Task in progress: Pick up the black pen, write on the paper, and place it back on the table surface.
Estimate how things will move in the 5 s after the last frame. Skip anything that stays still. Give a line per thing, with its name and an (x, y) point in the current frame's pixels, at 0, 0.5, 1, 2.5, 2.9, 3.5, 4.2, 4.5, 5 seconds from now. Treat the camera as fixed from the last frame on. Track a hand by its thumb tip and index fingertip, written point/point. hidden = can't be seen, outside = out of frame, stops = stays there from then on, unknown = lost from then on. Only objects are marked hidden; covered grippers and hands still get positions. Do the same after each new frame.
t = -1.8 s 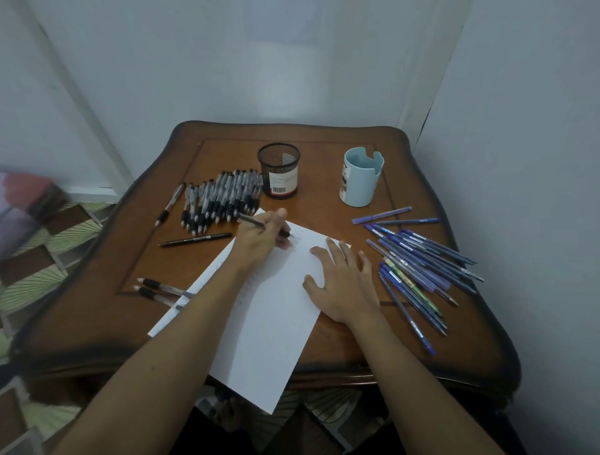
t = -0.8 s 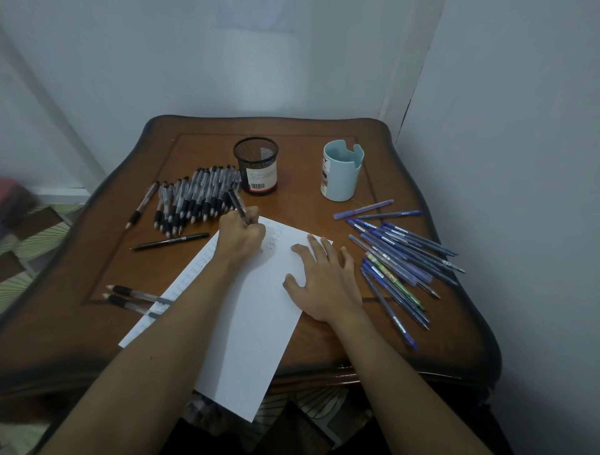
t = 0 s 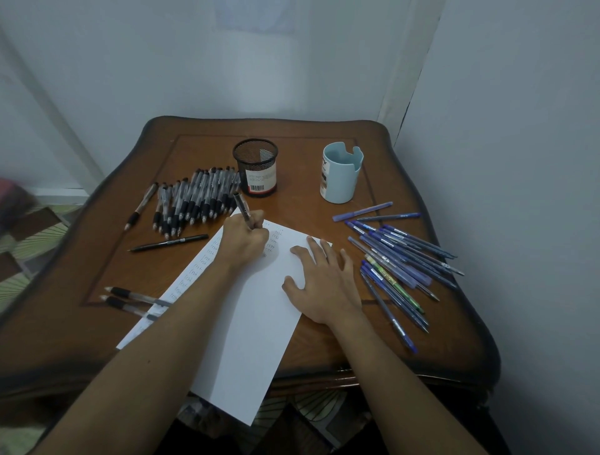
clear pen with black grip: (246, 214) (248, 216) (228, 209) hidden hidden hidden hidden hidden hidden
clear pen with black grip: (140, 297) (140, 297) (140, 297) (146, 301) (167, 283) (215, 256) (243, 230) (239, 231) (237, 220)
left hand: (254, 238)/(253, 237) (256, 238)/(255, 236) (232, 190)/(234, 196) (175, 292)/(183, 287) (189, 279)/(190, 278) (257, 242)/(248, 249) (256, 207)/(264, 223) (259, 235)/(254, 241) (245, 244)/(242, 241)

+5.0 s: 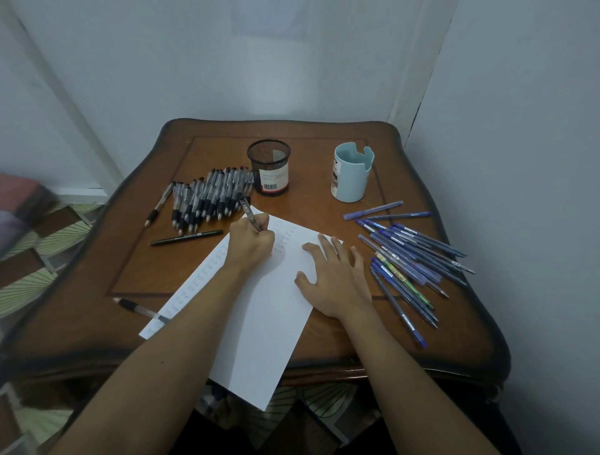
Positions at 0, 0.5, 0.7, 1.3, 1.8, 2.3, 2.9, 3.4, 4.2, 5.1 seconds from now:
clear pen with black grip: (251, 218) (253, 220) (253, 221) (257, 220) (256, 213) (207, 195) hidden hidden hidden hidden
clear pen with black grip: (146, 312) (146, 312) (146, 312) (146, 312) (146, 312) (146, 312) (146, 312) (146, 312) (163, 278) (233, 212)
left hand: (259, 241)/(257, 237) (260, 241)/(259, 242) (263, 241)/(261, 242) (264, 243)/(265, 241) (258, 198)/(264, 205) (212, 189)/(223, 216) (178, 206)/(174, 194) (203, 243)/(212, 235) (185, 265)/(195, 268) (251, 198)/(266, 195)

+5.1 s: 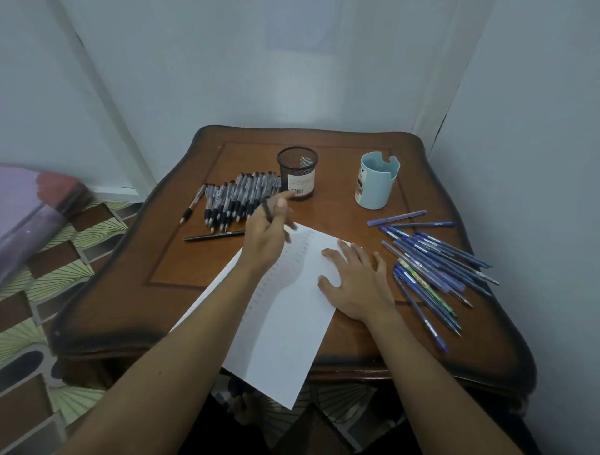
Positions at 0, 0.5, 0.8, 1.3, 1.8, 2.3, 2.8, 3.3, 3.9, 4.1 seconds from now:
clear pen with black grip: (269, 212) (279, 233) (268, 227) (274, 226) (276, 227) (277, 226) (266, 220) (257, 228) (199, 193) (200, 195)
left hand: (283, 200)/(297, 198) (309, 236)/(302, 236) (283, 246)/(278, 248) (280, 248)/(279, 246) (284, 250)/(278, 249) (285, 251)/(282, 248) (286, 229)/(288, 224) (257, 205)/(268, 219) (199, 217)/(187, 201) (198, 220)/(201, 204)

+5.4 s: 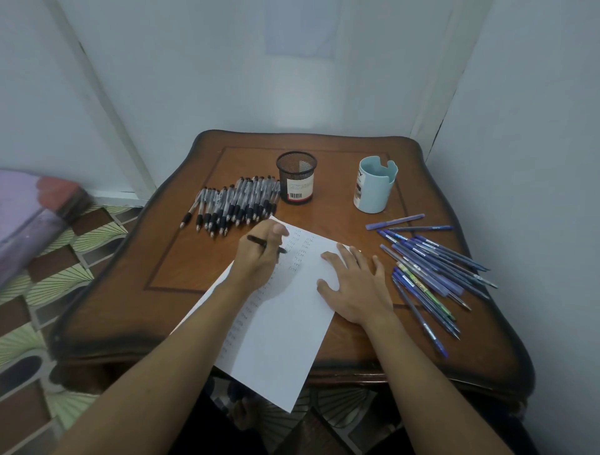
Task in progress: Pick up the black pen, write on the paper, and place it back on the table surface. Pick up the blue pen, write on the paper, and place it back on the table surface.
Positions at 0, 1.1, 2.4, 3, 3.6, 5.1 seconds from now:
slim all-black pen: (266, 244) (268, 248) (276, 243) (189, 206) outside outside
white sheet of paper: (272, 304) (272, 304) (272, 304) (265, 295) stops
left hand: (281, 221)/(286, 236) (276, 254)/(272, 258) (294, 242)/(289, 235) (220, 221)/(212, 234) outside outside/(5, 370)
right hand: (318, 276)/(323, 250) (317, 276)/(324, 248) (309, 281)/(317, 253) (241, 262)/(242, 241) outside (6, 389)/(7, 370)

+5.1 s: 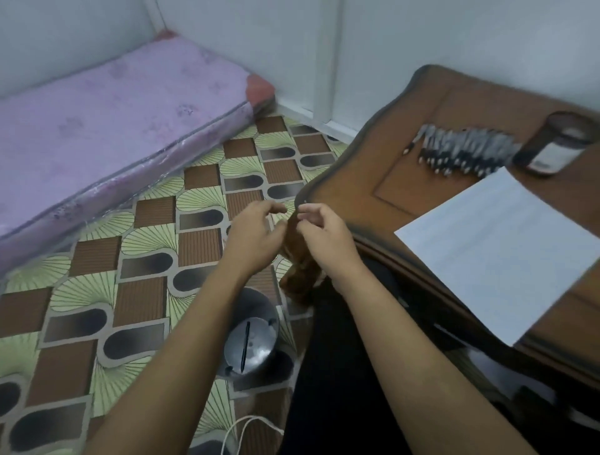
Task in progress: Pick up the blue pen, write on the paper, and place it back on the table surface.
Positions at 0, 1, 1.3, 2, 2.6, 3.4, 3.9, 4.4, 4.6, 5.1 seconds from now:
white sheet of paper: (502, 249) (521, 252) (541, 255) (529, 254) (523, 252) (523, 252) (523, 252) (523, 252) (523, 252) (512, 260)
light blue ballpoint pen: outside outside outside outside outside outside outside outside outside (590, 227)
translucent blue pen cap: outside outside outside outside outside outside (598, 239) outside outside (559, 223)
left hand: (283, 219)/(285, 209) (501, 253)/(499, 229) (523, 258)/(518, 233) (555, 243)/(541, 212) (554, 243)/(542, 212) (556, 243)/(542, 213) (555, 242)/(543, 214) outside outside (558, 223)/(558, 218)
right hand: (298, 222)/(296, 209) (532, 266)/(532, 242) (551, 269)/(548, 243) outside outside outside outside outside outside outside

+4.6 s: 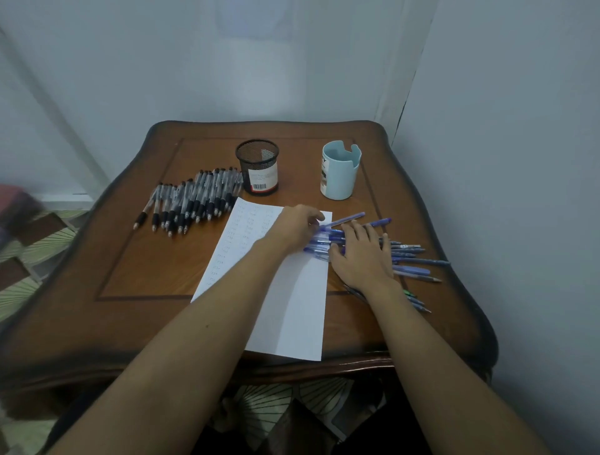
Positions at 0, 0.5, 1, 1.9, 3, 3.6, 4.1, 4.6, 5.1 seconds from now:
white sheet of paper: (264, 274) (263, 284) (258, 289) (256, 289) (256, 289) (256, 289) (228, 303) (217, 304) (216, 302)
light blue ballpoint pen: (338, 221) (303, 224) (238, 248) (231, 275) (217, 253) (219, 268) (188, 261) (211, 240) (212, 238)
translucent blue pen cap: (320, 228) (284, 231) (270, 268) (263, 293) (293, 298) (318, 274) (323, 268) stops
left hand: (314, 224)/(319, 218) (282, 232)/(284, 226) (260, 256)/(260, 262) (235, 264)/(243, 280) (218, 240)/(228, 258) (241, 256)/(244, 257) (215, 261)/(218, 263) (233, 244)/(223, 249) (222, 252)/(217, 253)
right hand: (333, 242)/(343, 222) (326, 242)/(333, 222) (267, 270)/(271, 253) (253, 288)/(262, 284) (294, 292)/(301, 302) (316, 267)/(322, 261) (263, 291)/(267, 267) (253, 301)/(262, 265) (252, 302)/(261, 265)

